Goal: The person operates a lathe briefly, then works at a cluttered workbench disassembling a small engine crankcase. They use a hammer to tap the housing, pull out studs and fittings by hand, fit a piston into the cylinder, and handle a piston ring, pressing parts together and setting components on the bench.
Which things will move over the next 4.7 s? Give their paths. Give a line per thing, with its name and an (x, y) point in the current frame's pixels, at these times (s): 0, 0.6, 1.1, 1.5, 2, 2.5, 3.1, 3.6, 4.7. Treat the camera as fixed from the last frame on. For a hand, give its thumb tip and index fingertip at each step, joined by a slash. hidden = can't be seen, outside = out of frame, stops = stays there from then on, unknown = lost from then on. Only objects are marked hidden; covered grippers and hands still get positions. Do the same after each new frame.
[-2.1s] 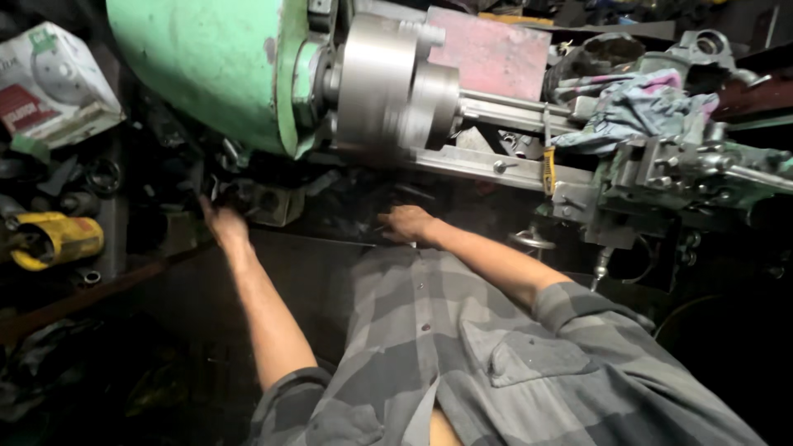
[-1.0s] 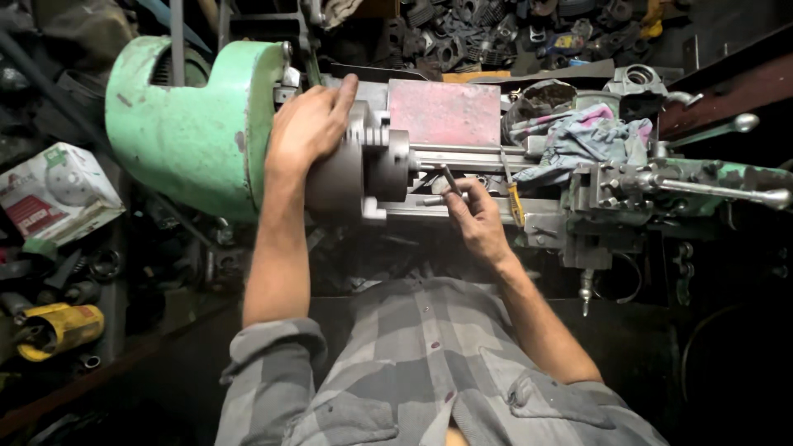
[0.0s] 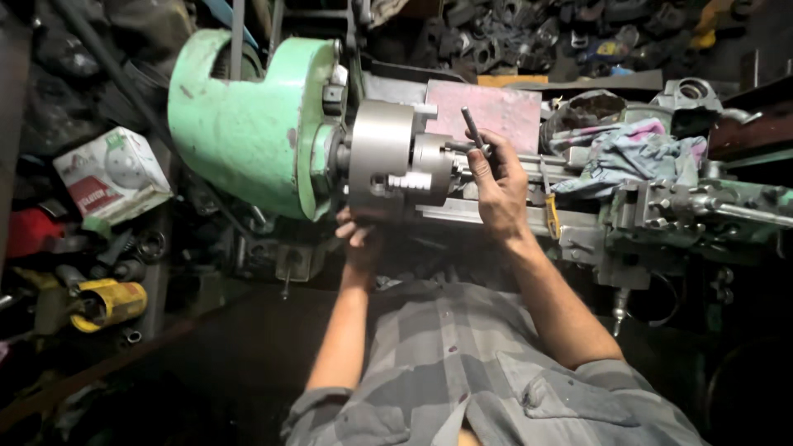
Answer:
steel chuck key: (476, 134) (432, 116) (440, 120) (446, 124) (438, 147) (449, 116) (404, 252) hidden hidden
round steel lathe chuck: (392, 159) (392, 159) (418, 156) (398, 143) (393, 134) (391, 143) (391, 143) (391, 143) hidden
small metal valve guide: hidden hidden hidden hidden hidden (460, 162) (498, 176) hidden outside
left hand: (373, 214)/(370, 222) (380, 185)/(369, 181) (435, 102)/(428, 92) (448, 122)/(435, 111) (446, 150)/(420, 156) (439, 144)/(425, 141) (406, 253)/(402, 250) (434, 291)/(438, 278) outside
right hand: (472, 156)/(473, 135) (435, 135)/(438, 127) (431, 129)/(432, 122) (468, 141)/(473, 134) (458, 67)/(451, 72) (467, 153)/(462, 139) (504, 172)/(494, 169) (413, 292)/(401, 282) outside

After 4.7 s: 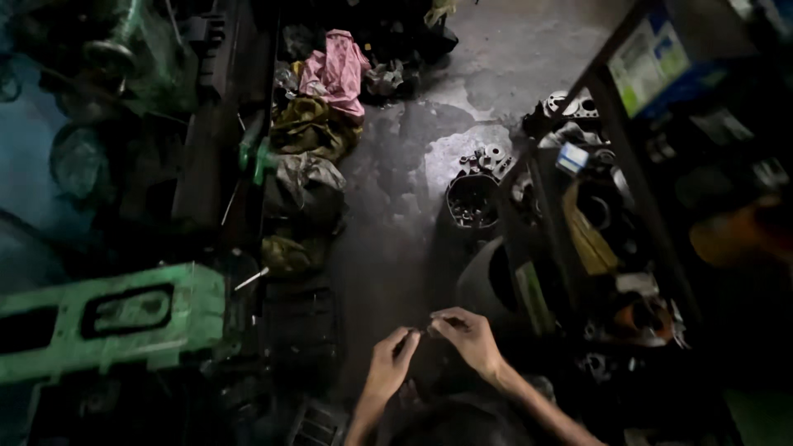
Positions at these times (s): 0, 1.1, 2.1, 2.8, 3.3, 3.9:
small metal valve guide: (424, 330) (392, 36) outside outside outside outside
left hand: (417, 334)/(418, 335) (386, 46)/(390, 55) outside outside outside outside
right hand: (439, 323)/(434, 317) (400, 13)/(399, 14) outside outside outside outside

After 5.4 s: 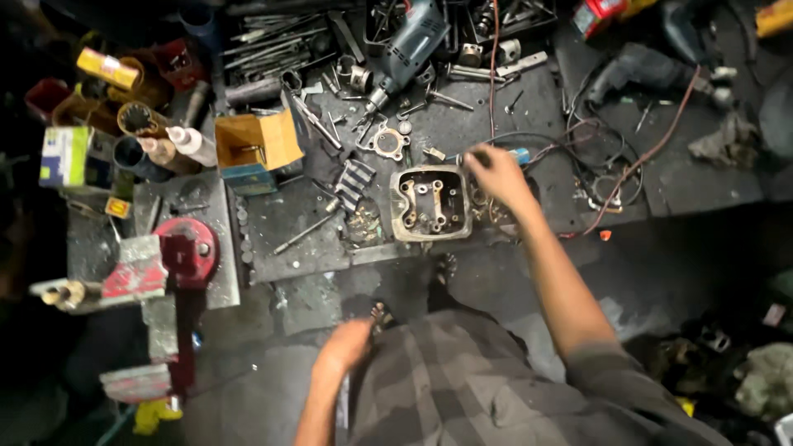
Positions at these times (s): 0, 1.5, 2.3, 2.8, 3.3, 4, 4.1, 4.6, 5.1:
left hand: (371, 344)/(370, 331) (440, 192)/(443, 181) (418, 201)/(424, 187) (411, 183)/(415, 172) (404, 189)/(405, 181) (392, 183)/(394, 177) (393, 183)/(395, 175) (399, 199)/(400, 194) (395, 181)/(401, 183)
right hand: (466, 161)/(467, 156) (452, 201)/(450, 215) (489, 170)/(485, 179) (473, 188)/(469, 180) (459, 179)/(452, 173) (444, 165)/(440, 160) (444, 163)/(441, 158) (448, 171)/(444, 167) (456, 161)/(458, 162)

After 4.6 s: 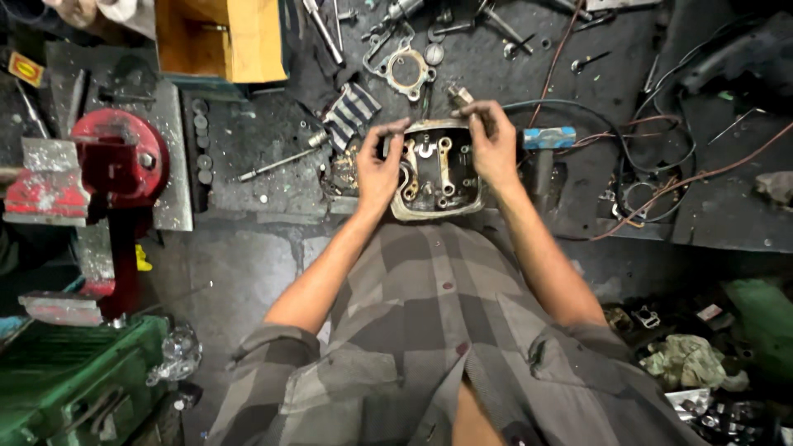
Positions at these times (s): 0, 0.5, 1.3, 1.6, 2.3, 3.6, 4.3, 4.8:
small engine cylinder head housing: (436, 171) (432, 150) (429, 147) (428, 148) (432, 153) (437, 158) (438, 149) (438, 149)
steel drift punch: (325, 31) (325, 31) (325, 31) (325, 31) (310, 6) (429, 51) (432, 59) (442, 56)
blue-headed hammer: (545, 165) (545, 165) (545, 165) (545, 165) (545, 165) (545, 165) (544, 184) (547, 184)
left hand: (400, 136)/(402, 131) (401, 112)/(407, 116) (394, 116)/(405, 133) (388, 105)/(398, 100) (323, 17)/outside (412, 51)/(423, 14) (456, 59)/(435, 87) (463, 74)/(440, 89)
right hand: (471, 114)/(467, 108) (484, 103)/(487, 107) (476, 104)/(469, 105) (477, 105)/(471, 106) (477, 112)/(470, 106) (476, 116)/(469, 112) (546, 150)/(553, 143) (531, 189)/(553, 184)

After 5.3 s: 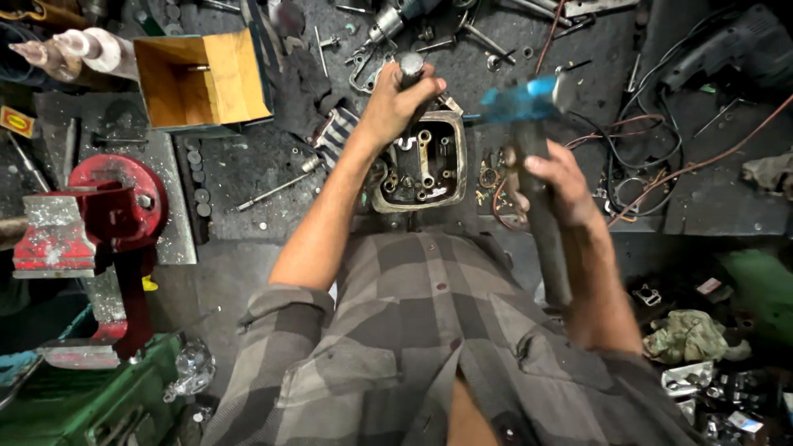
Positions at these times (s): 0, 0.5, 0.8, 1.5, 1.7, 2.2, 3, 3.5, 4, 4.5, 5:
blue-headed hammer: (533, 161) (520, 105) (497, 108) (526, 95) (513, 115) (548, 92) (512, 102) (588, 98) (506, 135) (489, 137) (582, 86)
left hand: (439, 83)/(418, 98) (441, 83)/(426, 96) (438, 81)/(432, 92) (439, 85)/(433, 90) (439, 87)/(432, 97) (443, 85)/(435, 92) (444, 93)/(437, 103) (444, 93)/(431, 103) (441, 87)/(432, 97) (439, 91)/(425, 104) (440, 96)/(430, 97)
right hand: (531, 160)/(511, 159) (483, 49)/(454, 79) (451, 73)/(439, 98) (495, 48)/(462, 74) (457, 71)/(434, 84) (535, 23)/(485, 41) (479, 76)/(459, 80) (608, 51)/(536, 51) (469, 87)/(441, 100) (449, 100)/(441, 108) (586, 89)/(543, 58)

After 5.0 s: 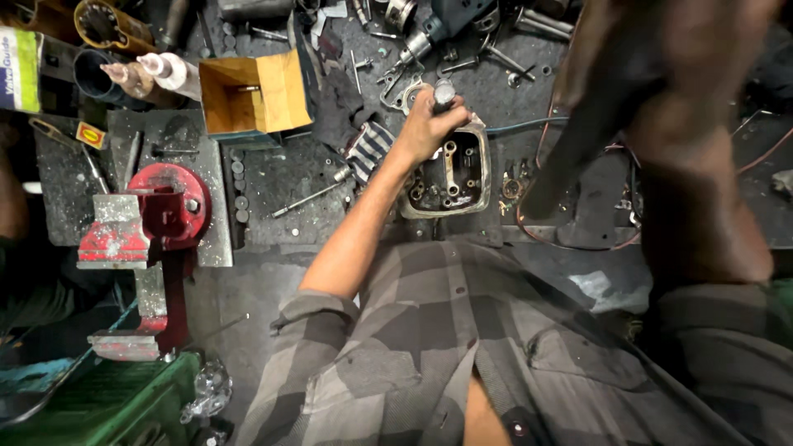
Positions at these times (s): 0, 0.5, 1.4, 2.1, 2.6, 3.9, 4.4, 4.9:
blue-headed hammer: (601, 87) (596, 115) (623, 86) (606, 79) (600, 135) (530, 150) (508, 160) (595, 99)
left hand: (464, 110)/(454, 112) (469, 112)/(453, 121) (469, 116)/(457, 119) (465, 117)/(449, 129) (464, 114)/(444, 128) (463, 119)/(451, 129) (460, 118)/(452, 129) (461, 118)/(444, 130)
right hand: (605, 82)/(563, 60) (571, 81)/(538, 85) (649, 77)/(598, 49) (619, 91)/(573, 73) (597, 90)/(558, 107) (527, 118)/(504, 148) (488, 126)/(479, 146) (609, 95)/(545, 93)

